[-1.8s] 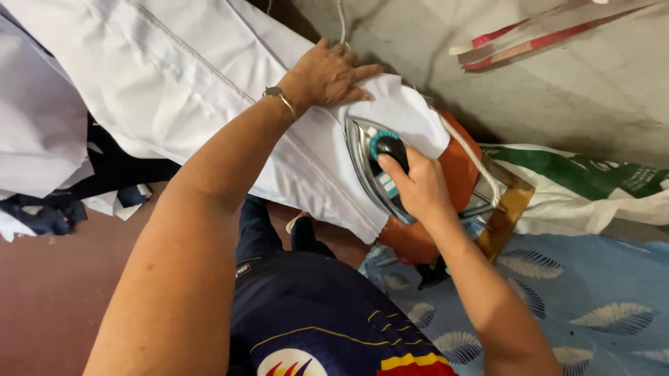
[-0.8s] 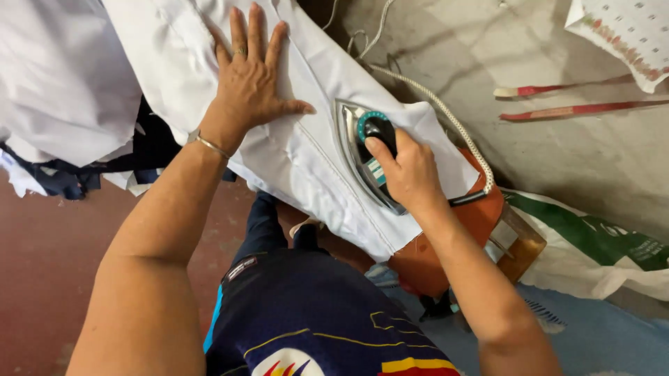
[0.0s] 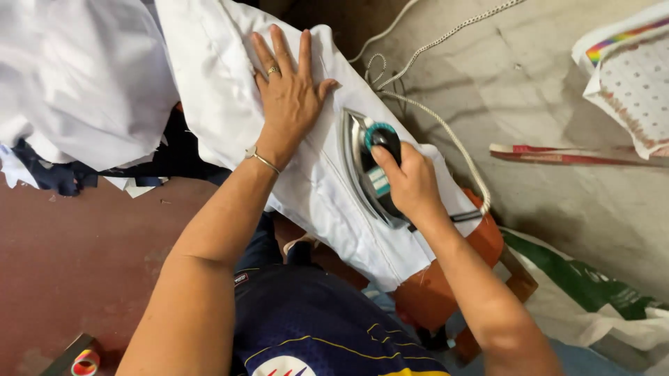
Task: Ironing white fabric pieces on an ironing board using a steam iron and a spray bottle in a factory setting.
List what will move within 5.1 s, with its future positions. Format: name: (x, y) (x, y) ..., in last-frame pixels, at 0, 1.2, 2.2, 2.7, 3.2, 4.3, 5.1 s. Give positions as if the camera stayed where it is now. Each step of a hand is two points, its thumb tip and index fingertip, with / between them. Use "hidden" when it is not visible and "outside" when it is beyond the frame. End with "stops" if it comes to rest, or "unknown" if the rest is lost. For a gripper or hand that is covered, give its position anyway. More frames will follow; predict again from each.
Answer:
steam iron with black handle and teal dial: (376, 165) (344, 125) (414, 224) (390, 195) (373, 160) (334, 92) (379, 175)
left hand: (336, 81)/(304, 33) (283, 75)/(271, 34) (355, 109)/(326, 57) (309, 79)/(315, 43) (286, 80)/(305, 36) (268, 67)/(272, 28) (297, 76)/(283, 65)
right hand: (378, 150)/(390, 165) (343, 93)/(351, 101) (419, 213)/(418, 213) (394, 186)/(404, 193) (375, 142)/(390, 164) (326, 45)/(345, 66) (379, 164)/(391, 174)

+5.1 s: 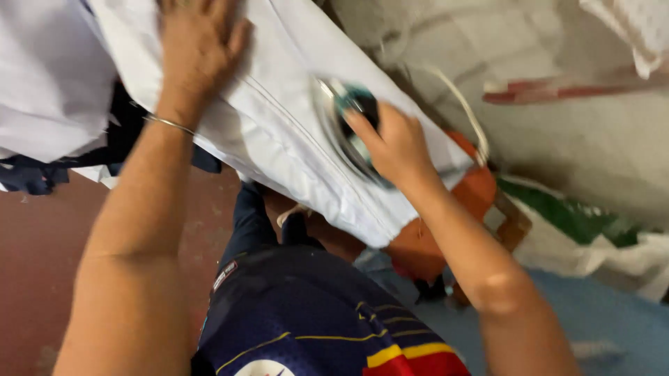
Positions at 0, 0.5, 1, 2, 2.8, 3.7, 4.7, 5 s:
steam iron with black handle and teal dial: (353, 127) (422, 210) (381, 170) (451, 224) (394, 178) (444, 245) (356, 204) (375, 223)
long white fabric piece with seams: (267, 99) (267, 99) (267, 99) (278, 97) (265, 103) (281, 109) (284, 97) (284, 97)
left hand: (247, 22)/(228, 10) (242, 21)/(220, 7) (254, 25)/(262, 11) (367, 169)/(386, 123) (344, 179)/(368, 108) (369, 134)/(383, 99) (286, 132)/(273, 59) (276, 120)/(264, 50)
right hand: (352, 115)/(368, 126) (418, 206)/(423, 194) (378, 166)/(389, 169) (452, 209)/(458, 222) (393, 171)/(404, 177) (448, 247)/(458, 257) (351, 208)/(369, 209) (371, 224)/(383, 225)

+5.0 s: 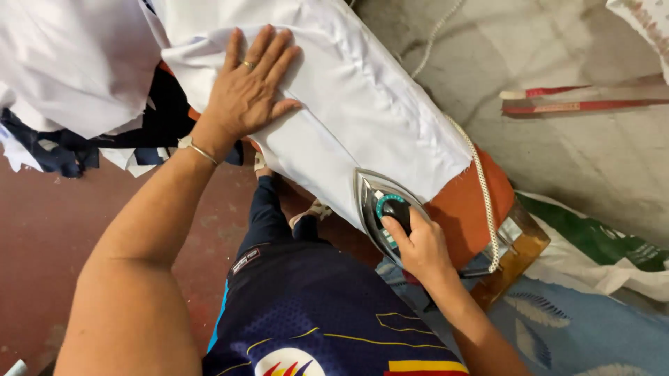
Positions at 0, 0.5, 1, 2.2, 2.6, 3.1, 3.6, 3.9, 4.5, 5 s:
steam iron with black handle and teal dial: (390, 219) (329, 162) (306, 133) (305, 140) (338, 162) (287, 117) (266, 90) (249, 79) (242, 70) (252, 78)
long white fabric piece with seams: (314, 99) (314, 99) (314, 99) (300, 75) (311, 77) stops
left hand: (302, 109)/(296, 44) (267, 78)/(247, 19) (218, 28)/(206, 8) (244, 27)/(242, 13) (240, 98)/(262, 29) (241, 97)/(245, 3) (244, 90)/outside (236, 92)/outside (228, 88)/outside (226, 84)/outside
right hand: (386, 218)/(397, 223) (323, 151)/(333, 142) (292, 113)/(317, 122) (295, 121)/(314, 133) (332, 151)/(343, 146) (277, 103)/(299, 104) (249, 66)/(283, 84) (227, 46)/(267, 70) (223, 37)/(267, 69) (231, 48)/(269, 71)

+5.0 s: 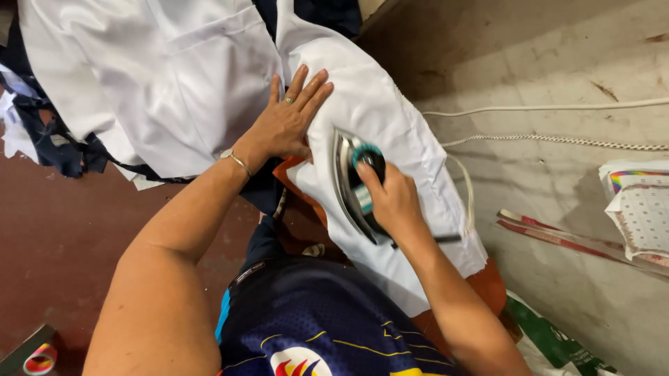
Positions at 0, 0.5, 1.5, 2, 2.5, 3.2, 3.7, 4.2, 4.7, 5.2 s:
steam iron with black handle and teal dial: (363, 184) (361, 187) (370, 203) (420, 283) (443, 314) (420, 275) (389, 227) (371, 182) (445, 297) (475, 323)
long white fabric piece with seams: (374, 155) (374, 155) (374, 155) (374, 155) (374, 155) (374, 155) (374, 155) (361, 156) (361, 163) (351, 166)
left hand: (312, 162)/(329, 83) (313, 161)/(326, 82) (323, 143)/(346, 123) (344, 169)/(341, 128) (342, 167)/(339, 123) (341, 165)/(339, 125) (322, 156)/(300, 117) (288, 186)/(287, 174) (293, 181)/(290, 174) (290, 189)/(288, 173)
right hand: (362, 165)/(371, 177) (362, 168)/(370, 183) (365, 182)/(366, 189) (418, 269)/(415, 271) (443, 306)/(439, 301) (416, 264)/(418, 268) (381, 207)/(385, 212) (355, 156)/(354, 164) (431, 287)/(430, 280) (469, 296)/(470, 311)

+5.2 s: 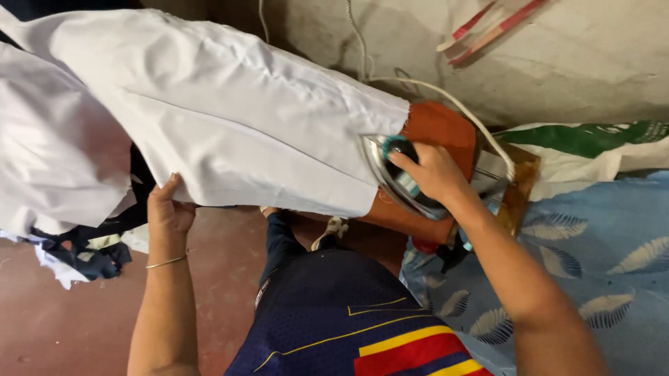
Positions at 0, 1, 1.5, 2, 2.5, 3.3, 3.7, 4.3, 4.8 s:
steam iron with black handle and teal dial: (406, 175) (507, 182) (497, 201) (504, 205) stops
long white fabric piece with seams: (219, 120) (238, 118) (213, 110) (226, 111) (216, 109) (219, 107) (223, 107) (251, 107) (243, 109)
left hand: (177, 174)/(172, 164) (148, 165)/(150, 124) (168, 184)/(140, 172) (341, 98)/(347, 87) (350, 103)/(350, 95) (278, 87)/(281, 84) (270, 82)/(292, 67) (316, 107)/(326, 102) (210, 95)/(207, 104)
right hand: (391, 154)/(411, 168) (507, 150)/(507, 171) (517, 174)/(505, 191) (430, 138)/(434, 132) (373, 110)/(373, 95) (384, 128)/(379, 126) (395, 137)/(390, 134) (413, 165)/(407, 158) (404, 161)/(399, 158)

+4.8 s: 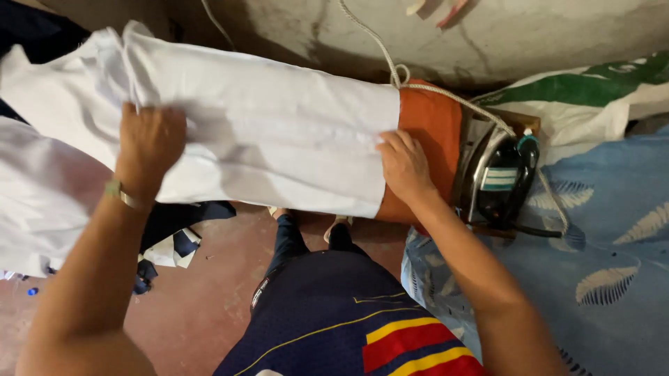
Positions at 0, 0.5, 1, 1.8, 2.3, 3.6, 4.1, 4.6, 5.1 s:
steam iron with black handle and teal dial: (504, 180) (504, 180) (504, 180) (503, 181) (478, 187) (236, 168) (199, 160) (167, 161) (191, 166)
long white fabric piece with seams: (214, 125) (210, 136) (215, 137) (231, 141) (231, 141) (231, 141) (243, 132) (230, 136) (239, 137)
left hand: (172, 122)/(172, 130) (281, 173)/(285, 163) (332, 181)/(338, 165) (359, 214)/(355, 169) (326, 185)/(306, 155) (105, 119)/(67, 101) (103, 124)/(75, 122) (49, 161)/(29, 152) (61, 106)/(49, 105)
right hand: (385, 153)/(380, 150) (389, 154)/(389, 149) (382, 149)/(388, 143) (524, 173)/(531, 175) (481, 180)/(497, 200) (229, 163)/(260, 168) (184, 159)/(216, 164) (146, 155)/(183, 159) (191, 162)/(215, 172)

